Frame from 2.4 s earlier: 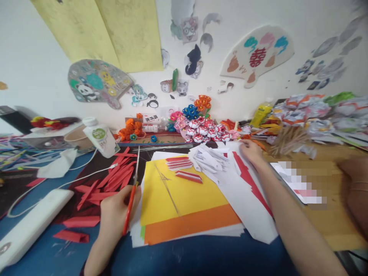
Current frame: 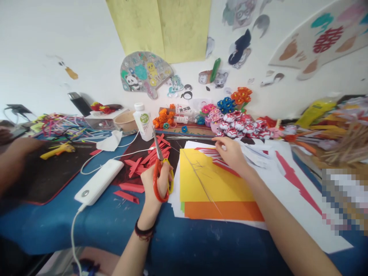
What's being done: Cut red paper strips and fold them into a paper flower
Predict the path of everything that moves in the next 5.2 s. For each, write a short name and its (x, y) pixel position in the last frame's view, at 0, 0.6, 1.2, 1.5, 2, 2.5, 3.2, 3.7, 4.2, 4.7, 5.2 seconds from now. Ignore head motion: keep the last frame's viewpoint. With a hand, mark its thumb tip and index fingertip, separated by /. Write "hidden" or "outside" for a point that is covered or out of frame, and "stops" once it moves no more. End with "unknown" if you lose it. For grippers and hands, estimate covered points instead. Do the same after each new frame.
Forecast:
red and yellow handled scissors: (165, 166) (166, 166) (172, 165) (170, 165) (166, 169) (168, 168) (169, 170) (169, 171) (172, 171) stops
right hand: (219, 144)/(213, 140) (232, 153)/(231, 147) (233, 155)/(230, 148) (232, 155)/(227, 150) (230, 156)/(226, 152) (230, 156)/(224, 151) (232, 153)/(224, 154) (228, 146)/(225, 147) (220, 148)/(220, 147) (220, 148)/(221, 149) (227, 134)/(226, 137)

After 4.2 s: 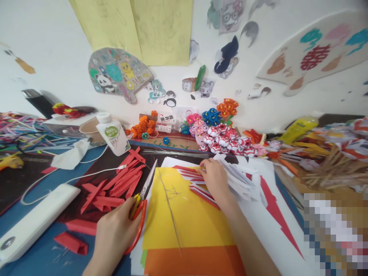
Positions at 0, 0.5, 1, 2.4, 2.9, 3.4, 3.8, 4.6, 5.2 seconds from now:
red and yellow handled scissors: (140, 201) (141, 199) (143, 200) (133, 191) (127, 222) (141, 216) (150, 217) (151, 217) (147, 221)
thin metal wire: hidden hidden (207, 151) (175, 187) (177, 184) (178, 183) (174, 185) (170, 190) (169, 196)
left hand: (139, 204)/(135, 206) (139, 205)/(135, 205) (141, 206)/(136, 209) (139, 199)/(132, 199) (144, 235)/(143, 206) (150, 220)/(141, 219) (159, 222)/(148, 226) (161, 221)/(150, 231) (161, 233)/(139, 259)
right hand: (200, 169)/(201, 167) (201, 168)/(202, 168) (208, 155)/(207, 157) (185, 191)/(175, 190) (187, 186)/(178, 184) (185, 186)/(180, 185) (181, 188)/(178, 188) (177, 192)/(173, 195) (175, 195)/(173, 203)

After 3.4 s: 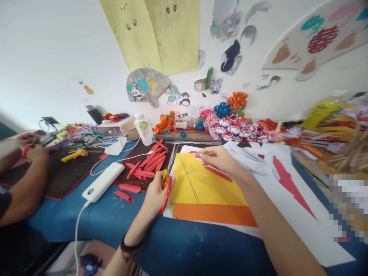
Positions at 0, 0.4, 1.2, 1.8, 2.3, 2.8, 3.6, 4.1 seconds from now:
red and yellow handled scissors: (168, 178) (175, 179) (176, 178) (173, 175) (175, 178) stops
thin metal wire: (194, 155) (191, 156) (188, 160) (188, 166) stops
left hand: (175, 180)/(168, 181) (182, 181)/(174, 186) (183, 180)/(175, 187) (183, 181)/(170, 197) (186, 182)/(171, 197) (185, 181)/(172, 196) (186, 189)/(169, 200) (185, 186)/(171, 199)
right hand: (199, 155)/(196, 157) (197, 156)/(194, 160) (194, 160)/(191, 164) (193, 165)/(191, 172) (192, 166)/(192, 174) (192, 166)/(192, 174) (194, 166)/(194, 173) (193, 166)/(196, 175)

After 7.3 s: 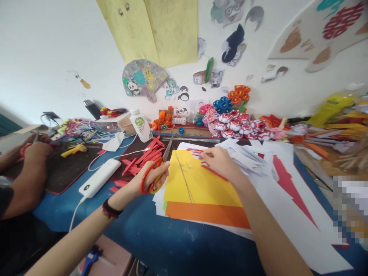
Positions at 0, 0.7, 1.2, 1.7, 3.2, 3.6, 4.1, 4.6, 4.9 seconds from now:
red and yellow handled scissors: (161, 166) (170, 170) (176, 174) (174, 174) (176, 176) (176, 176) (176, 176) (176, 174) (176, 173)
thin metal wire: (197, 156) (189, 153) (185, 161) (190, 162) (188, 167) (188, 167) (188, 167) (185, 164) (196, 157)
left hand: (171, 162)/(167, 176) (181, 170)/(176, 178) (185, 177)/(175, 183) (185, 176)/(176, 186) (187, 179)/(177, 188) (188, 180)/(178, 187) (186, 178)/(173, 189) unknown
right hand: (204, 158)/(200, 163) (198, 153)/(192, 156) (192, 160)/(188, 166) (195, 155)/(193, 166) (190, 164)/(190, 171) (190, 163)/(191, 171) (189, 164)/(190, 171) (188, 164)/(185, 170) (200, 157)/(198, 162)

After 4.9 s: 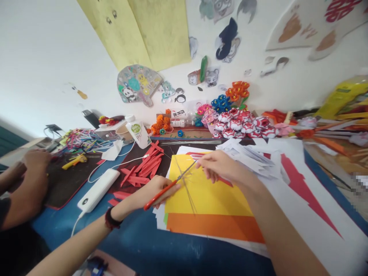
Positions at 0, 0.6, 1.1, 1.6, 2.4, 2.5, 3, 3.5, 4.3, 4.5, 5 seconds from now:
red and yellow handled scissors: (174, 182) (158, 170) (161, 169) (162, 176) stops
thin metal wire: (195, 163) (189, 158) (212, 122) (194, 132) (192, 130) (191, 130) hidden hidden hidden hidden hidden
left hand: (182, 188)/(167, 199) (163, 173)/(150, 180) (161, 178)/(159, 177) (158, 181)/(159, 175) stops
right hand: (200, 163)/(197, 169) (197, 165)/(190, 159) (220, 125)/(214, 124) (209, 139)/(205, 138) (201, 136)/(202, 137) (201, 134)/(202, 135) (192, 116)/(192, 119) (199, 134)/(197, 136) (211, 140)/(208, 140) (213, 138)/(210, 140) (210, 137)/(210, 138)

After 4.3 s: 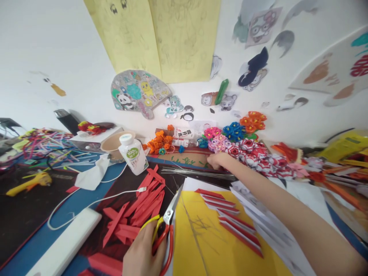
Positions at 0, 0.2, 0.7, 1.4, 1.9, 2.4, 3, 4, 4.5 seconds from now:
right hand: (221, 170)/(216, 168) (224, 169)/(218, 168) (218, 165)/(217, 165) (215, 160)/(215, 162) (215, 159)/(214, 161) (241, 167)/(237, 166) (258, 200)/(247, 195) (262, 218)/(250, 208) outside/(341, 265)

